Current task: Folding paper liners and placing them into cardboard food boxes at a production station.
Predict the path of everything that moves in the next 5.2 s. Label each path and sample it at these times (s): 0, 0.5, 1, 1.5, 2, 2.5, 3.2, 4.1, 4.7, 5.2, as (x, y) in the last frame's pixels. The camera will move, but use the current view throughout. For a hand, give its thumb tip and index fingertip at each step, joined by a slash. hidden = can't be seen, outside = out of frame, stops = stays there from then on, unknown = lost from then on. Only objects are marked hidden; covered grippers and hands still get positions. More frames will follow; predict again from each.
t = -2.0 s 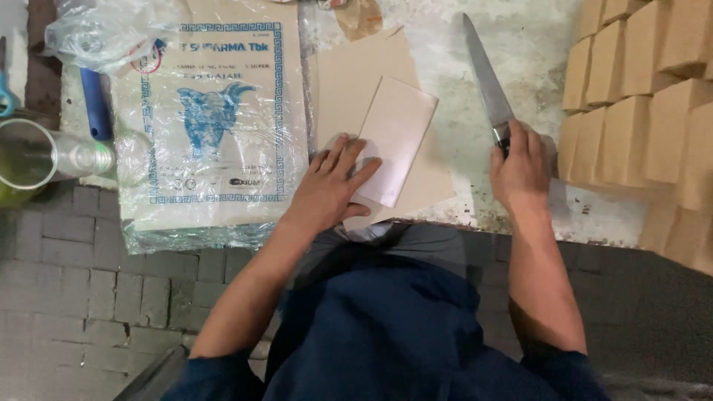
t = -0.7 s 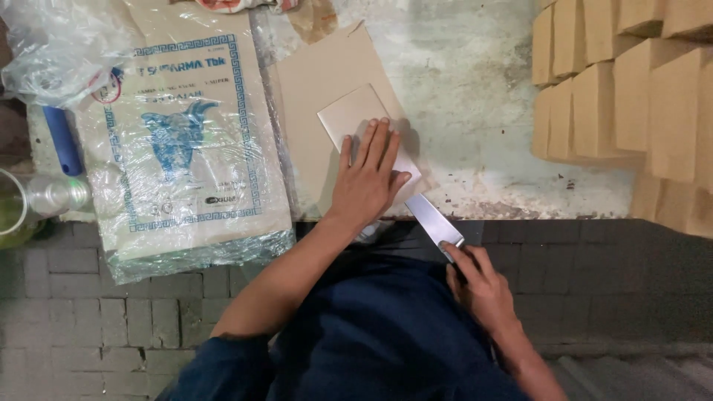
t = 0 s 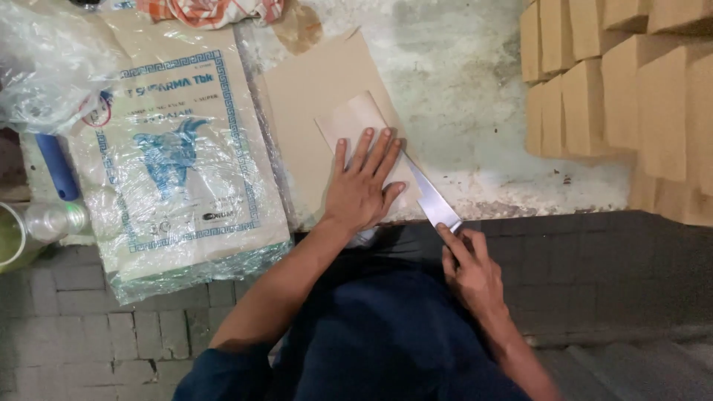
kitchen knife with black handle: (435, 203) (470, 215) (459, 239) (439, 231) (432, 202) (480, 189) (463, 180) (451, 218) (444, 219) (431, 206)
glossy brown paper liner: (360, 139) (371, 155) (372, 148) (393, 187) (394, 192) (393, 186) (362, 164) (342, 120) (359, 129) (364, 136)
left hand: (404, 186)/(399, 142) (398, 226)/(399, 195) (397, 206)/(377, 207) (419, 238)/(402, 215) (422, 188)/(418, 146) (432, 261)/(415, 197) (309, 187)/(322, 175) (388, 166)/(386, 160) (395, 186)/(396, 179) (418, 182)/(409, 140)
right hand: (447, 249)/(440, 226) (477, 270)/(477, 249) (476, 294)/(472, 270) (450, 273)/(442, 257) (433, 248)/(426, 225) (470, 246)/(479, 224) (463, 240)/(467, 220) (474, 268)/(467, 256) (464, 267)/(457, 253) (434, 244)/(426, 227)

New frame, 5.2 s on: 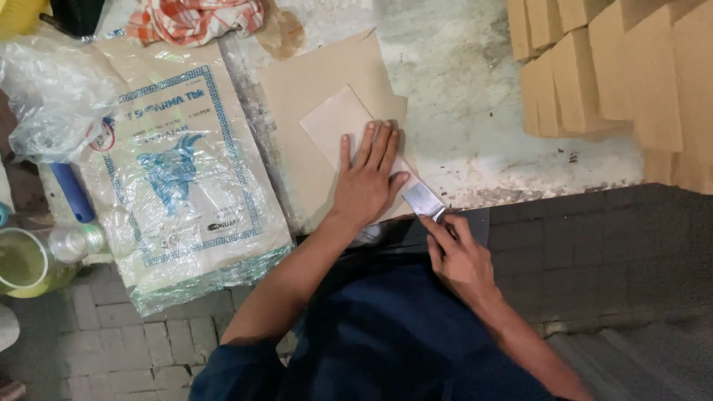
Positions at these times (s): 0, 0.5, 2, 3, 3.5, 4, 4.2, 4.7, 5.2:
kitchen knife with black handle: (422, 198) (436, 203) (429, 189) (417, 134) (280, 173) stops
glossy brown paper liner: (350, 134) (351, 131) (393, 192) (371, 183) (325, 202) (306, 189) (298, 184) (322, 254) (322, 254)
brown cardboard food box: hidden hidden hidden hidden hidden outside outside (337, 169) (360, 199)
left hand: (409, 174)/(396, 133) (407, 192)/(411, 149) (411, 188)/(410, 145) (372, 160)/(369, 136) (321, 213)/(291, 174) (311, 213)/(296, 179) (301, 209)/(261, 170) (327, 244)/(279, 192) (298, 228)/(298, 204)
right hand: (432, 236)/(422, 220) (455, 251)/(446, 235) (438, 241)/(430, 221) (465, 165)/(461, 144) outside outside outside (383, 183)/(395, 132) (421, 205)/(404, 166)

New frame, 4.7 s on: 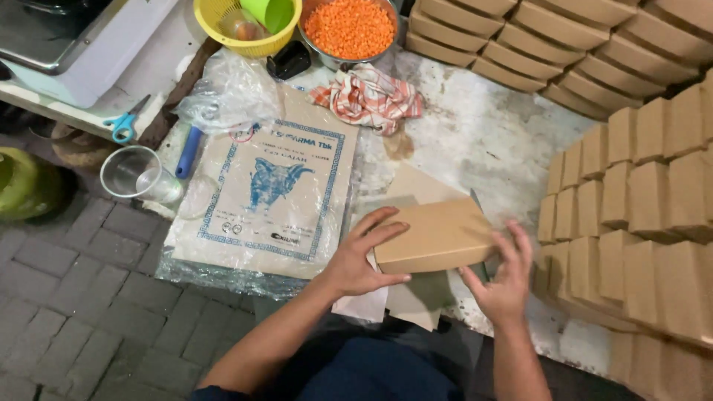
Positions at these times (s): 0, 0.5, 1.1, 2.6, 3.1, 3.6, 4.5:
glossy brown paper liner: (362, 303) (362, 303) (362, 303) (501, 249) (421, 229) (424, 236) (415, 240)
brown cardboard food box: (435, 236) (436, 274) (341, 186) (400, 211) (411, 182) (416, 187) (423, 201)
left hand: (409, 281)/(406, 227) (397, 259)/(390, 246) (258, 159)/(257, 161) (374, 160)/(367, 161) (388, 238)/(373, 208) (393, 232)/(371, 210) (369, 238)/(351, 204)
right hand: (459, 261)/(493, 230) (476, 291)/(472, 260) (427, 263)/(426, 253) (503, 255)/(512, 244) (446, 255)/(454, 227) (459, 269)/(462, 235) (438, 261)/(442, 252)

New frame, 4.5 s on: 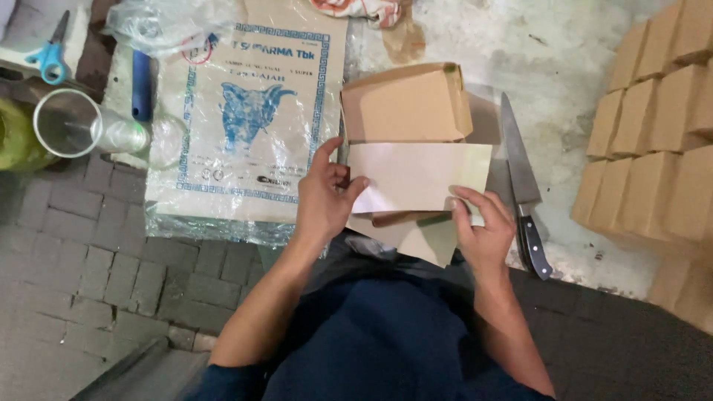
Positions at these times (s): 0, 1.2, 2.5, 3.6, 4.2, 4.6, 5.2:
glossy brown paper liner: (419, 177) (415, 188) (412, 189) (409, 187) (410, 188) (430, 197) hidden
brown cardboard food box: (405, 136) (405, 136) (405, 136) (405, 136) (415, 154) (426, 164) (439, 166)
left hand: (361, 181)/(336, 139) (371, 206)/(373, 178) (362, 206)/(365, 185) (358, 200)/(359, 183) (366, 131)/(329, 107) (363, 175)/(357, 119) (396, 230)/(397, 172)
right hand: (450, 199)/(454, 189) (452, 194)/(460, 187) (456, 207)/(454, 160) (445, 211)/(455, 162) (446, 200)/(478, 166) (475, 207)/(500, 176) (430, 258)/(478, 182)

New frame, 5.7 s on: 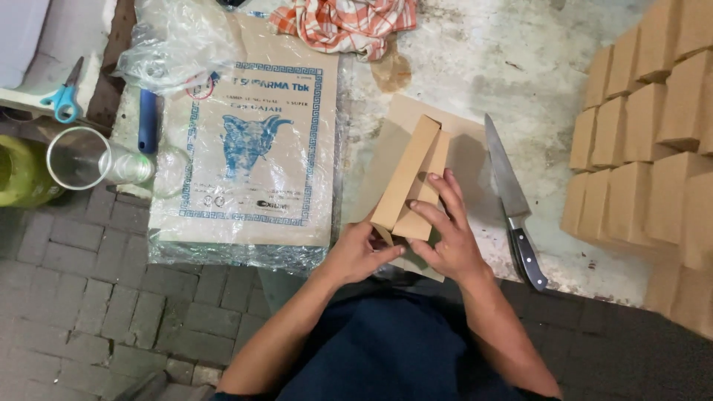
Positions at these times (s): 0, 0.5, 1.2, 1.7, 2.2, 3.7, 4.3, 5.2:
glossy brown paper liner: (417, 259) (417, 259) (417, 259) (417, 259) (417, 259) hidden hidden (437, 240)
brown cardboard food box: (412, 180) (416, 181) outside outside outside hidden hidden hidden
brown cardboard food box: hidden hidden hidden hidden outside (505, 276) (368, 196) (359, 169)
left hand: (398, 249)/(389, 201) (410, 255)/(393, 197) outside unknown
right hand: (403, 235)/(409, 203) (405, 246)/(429, 188) (462, 267)/(508, 233) (444, 254)/(454, 229) (456, 246)/(451, 233) (498, 256)/(487, 225) (444, 237)/(454, 204) (452, 248)/(458, 242)

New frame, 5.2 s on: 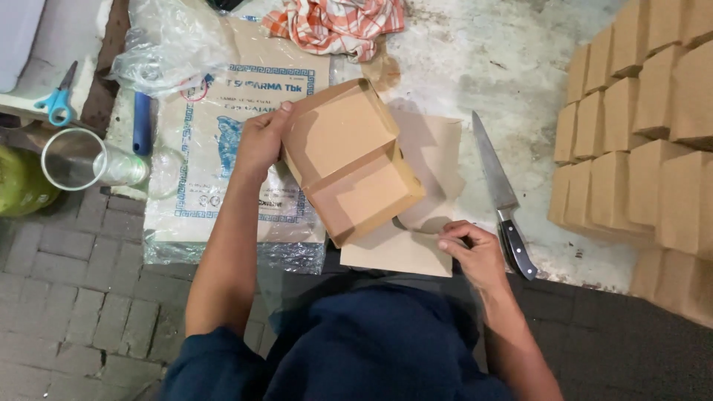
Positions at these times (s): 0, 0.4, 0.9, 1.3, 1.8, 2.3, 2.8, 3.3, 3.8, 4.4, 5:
glossy brown paper liner: (429, 232) (544, 216) (404, 197) (389, 214) (389, 219) (390, 219) (385, 221) (384, 221) (387, 222) (426, 211) hidden
brown cardboard food box: (351, 162) (378, 182) (370, 177) (370, 177) (370, 177) (370, 177) (370, 177) (370, 177) (374, 184) (430, 174) (438, 174)
left hand: (288, 101)/(295, 120) (340, 126)/(323, 108) (365, 198)/(355, 170) (348, 224)/(327, 189) (351, 230)/(343, 192) (349, 233)/(348, 199) (346, 242)/(343, 221) (335, 232)/(333, 220) (362, 238)/(345, 217) (357, 209)/(344, 156) (395, 243)/(382, 193)
right hand: (444, 241)/(449, 235) (592, 237)/(617, 225) (448, 181)/(467, 159) (422, 206)/(444, 188) (424, 216)/(429, 187) (426, 215)/(427, 187) (422, 219)/(420, 203) (427, 229)/(421, 193) (423, 229)/(420, 194) (460, 218)/(482, 184) (406, 233)/(413, 215)

